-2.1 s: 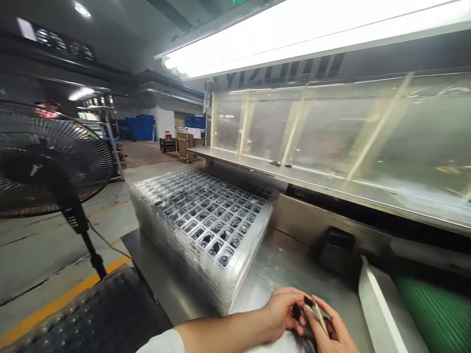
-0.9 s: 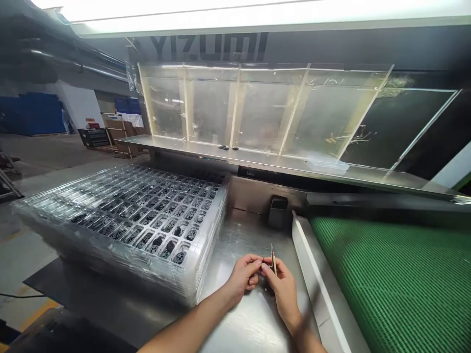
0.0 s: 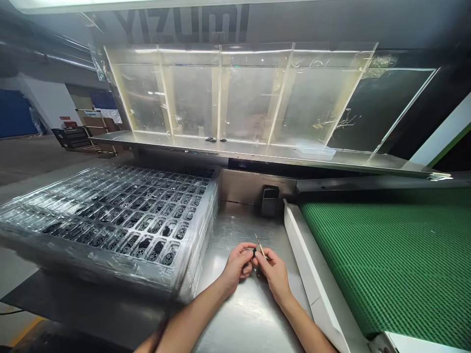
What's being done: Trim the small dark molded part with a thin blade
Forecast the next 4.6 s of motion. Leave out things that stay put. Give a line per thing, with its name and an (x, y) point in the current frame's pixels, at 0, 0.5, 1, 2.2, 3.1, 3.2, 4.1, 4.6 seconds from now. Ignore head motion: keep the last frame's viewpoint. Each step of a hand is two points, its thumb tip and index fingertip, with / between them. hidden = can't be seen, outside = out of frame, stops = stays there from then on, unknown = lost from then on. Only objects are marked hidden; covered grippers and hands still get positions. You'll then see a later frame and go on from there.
small dark molded part: (254, 251) (254, 251) (253, 251) (246, 241) stops
left hand: (255, 251)/(255, 248) (254, 251)/(256, 249) (255, 253)/(257, 249) (247, 244)/(248, 239) (248, 245)/(249, 240) stops

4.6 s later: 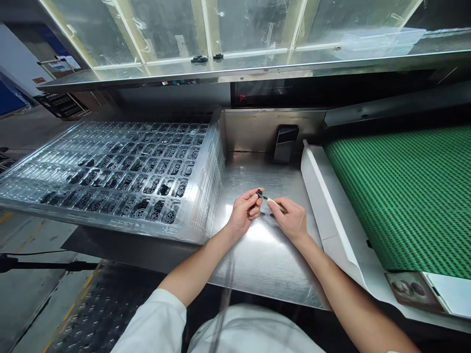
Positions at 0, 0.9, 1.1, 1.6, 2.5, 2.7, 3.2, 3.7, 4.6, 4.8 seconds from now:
thin trimming knife with pale handle: (274, 203) (278, 204) (282, 203) (265, 209) (270, 207) (281, 192) (278, 196) (278, 198) (281, 195) (281, 196)
small dark molded part: (260, 193) (268, 203) (256, 205) (251, 206) (263, 203) (269, 198) (266, 200) (263, 204) (268, 203) (268, 203)
left hand: (260, 195)/(263, 190) (270, 202)/(268, 202) (261, 197)/(260, 199) (251, 197)/(251, 197) (254, 198)/(252, 198) (259, 201)/(257, 198) (269, 202)/(268, 197) (263, 195)/(267, 199) (269, 203)/(272, 199) (268, 202)/(270, 199)
right hand: (269, 201)/(271, 207) (270, 201)/(269, 205) (272, 200)/(272, 205) (262, 209)/(260, 207) (264, 207)/(263, 203) (271, 199)/(269, 198) (269, 199)/(269, 207) (267, 201)/(266, 207) (269, 200)/(272, 203) (269, 199)/(272, 202)

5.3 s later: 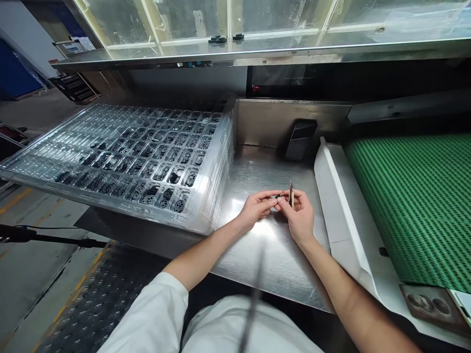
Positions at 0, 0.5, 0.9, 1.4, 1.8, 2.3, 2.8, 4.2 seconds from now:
thin trimming knife with pale handle: (291, 195) (291, 196) (291, 197) (281, 201) (282, 202) (281, 201) (281, 201) (287, 204)
small dark molded part: (277, 198) (277, 198) (274, 196) (269, 189) (269, 190) (268, 189) (267, 189) (277, 199)
left hand: (281, 201)/(283, 193) (277, 199)/(277, 196) (276, 198)/(274, 195) (270, 191)/(268, 187) (270, 191)/(269, 187) (268, 191)/(269, 187) (269, 190)/(268, 187) (277, 198)/(278, 198)
right hand: (278, 198)/(284, 194) (278, 199)/(281, 196) (281, 198)/(281, 194) (278, 199)/(277, 208) stops

